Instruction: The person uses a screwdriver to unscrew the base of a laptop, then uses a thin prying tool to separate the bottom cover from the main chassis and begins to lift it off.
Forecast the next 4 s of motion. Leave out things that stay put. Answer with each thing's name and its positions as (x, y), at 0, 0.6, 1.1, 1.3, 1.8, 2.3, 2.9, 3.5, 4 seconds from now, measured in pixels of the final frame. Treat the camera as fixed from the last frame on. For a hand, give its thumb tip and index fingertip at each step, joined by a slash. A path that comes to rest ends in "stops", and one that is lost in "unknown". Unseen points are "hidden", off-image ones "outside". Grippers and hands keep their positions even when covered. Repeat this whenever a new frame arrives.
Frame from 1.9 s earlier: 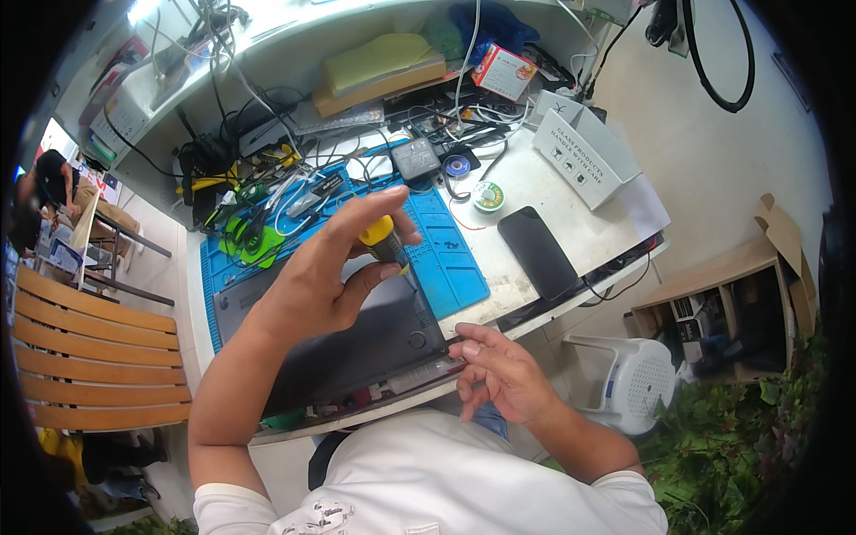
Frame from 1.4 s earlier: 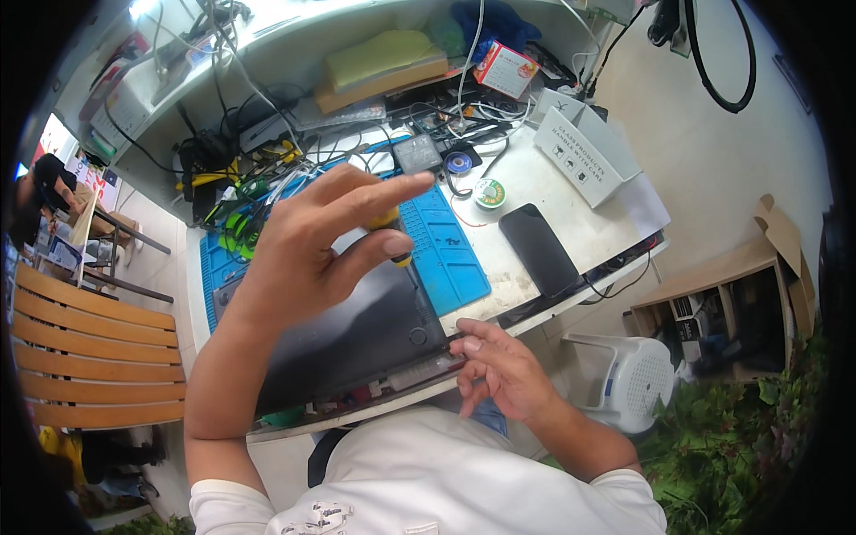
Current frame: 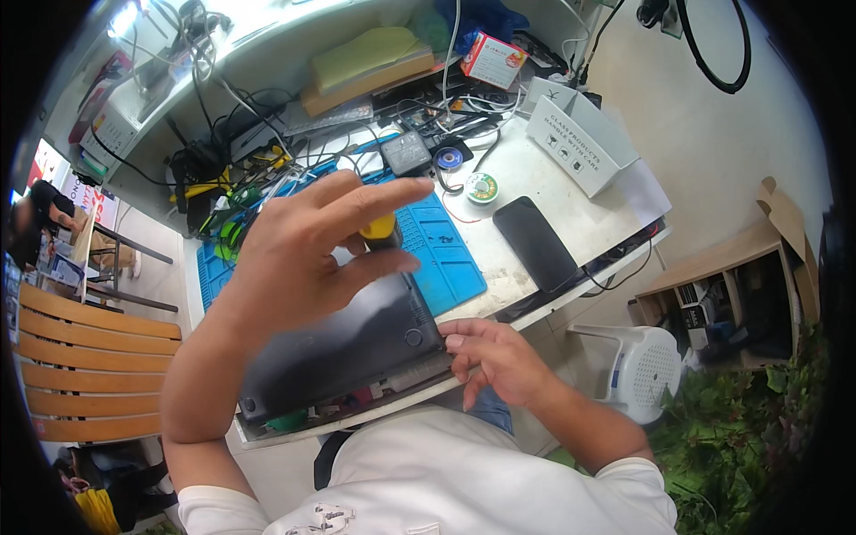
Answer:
yellow and black screwdriver: (383, 237) (379, 235) (393, 226) (392, 232) (379, 224) (371, 225) (380, 233) (364, 238) (358, 232)
left hand: (400, 272)/(424, 186) (425, 272)/(407, 236) (408, 280)/(407, 259) (415, 279)/(411, 256) (409, 280)/(403, 259) (402, 274)/(400, 262) (407, 281)/(395, 266) (396, 273)/(391, 252) (396, 269)/(391, 255)
right hand: (449, 341)/(438, 335) (366, 261)/(358, 194) (336, 254)/(327, 197) (331, 253)/(322, 198) (327, 241)/(323, 194) (446, 231)/(439, 224) (352, 255)/(350, 159) (317, 271)/(311, 171) (326, 253)/(318, 174)

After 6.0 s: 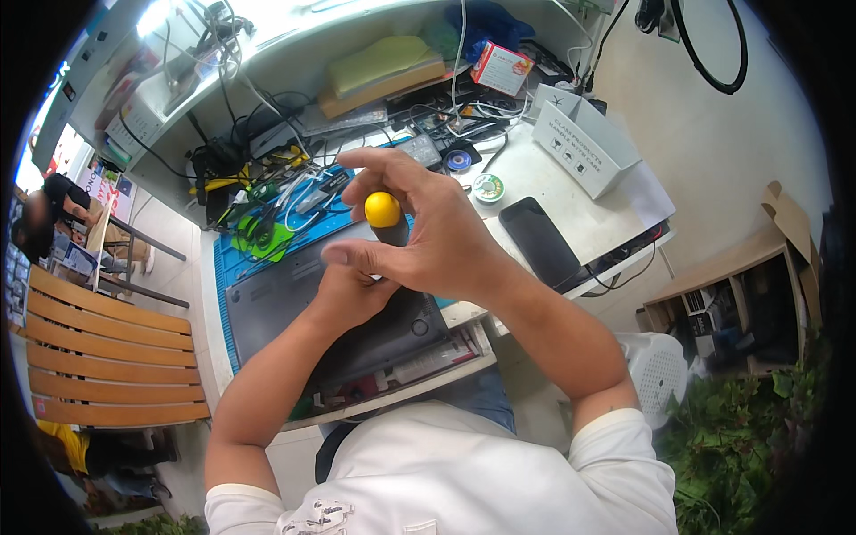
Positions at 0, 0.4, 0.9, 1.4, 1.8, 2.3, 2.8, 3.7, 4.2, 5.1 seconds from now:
yellow and black screwdriver: (389, 229) (372, 207) (279, 177) (298, 200) stops
dark gray laptop bottom cover: (336, 320) (336, 320) (336, 320) (338, 309) (337, 308) (333, 314) (327, 313) (322, 310) (332, 300) (593, 135)
left hand: (407, 272)/(405, 261) (406, 256)/(398, 244) (263, 213)/(259, 206) (285, 247)/(290, 238) (277, 252)/(290, 236) (249, 377)/(238, 368) (284, 406)/(250, 380) (223, 381)/(226, 377) (228, 386)/(229, 379) (554, 190)/(527, 182)
right hand: (345, 240)/(349, 159) (445, 273)/(449, 258) (451, 349)/(453, 325) (454, 348)/(451, 326) (441, 334)/(442, 329) (447, 314)/(447, 310) (442, 303)/(441, 293) (439, 285)/(438, 287) (444, 289)/(444, 281) (679, 140)/(669, 145)

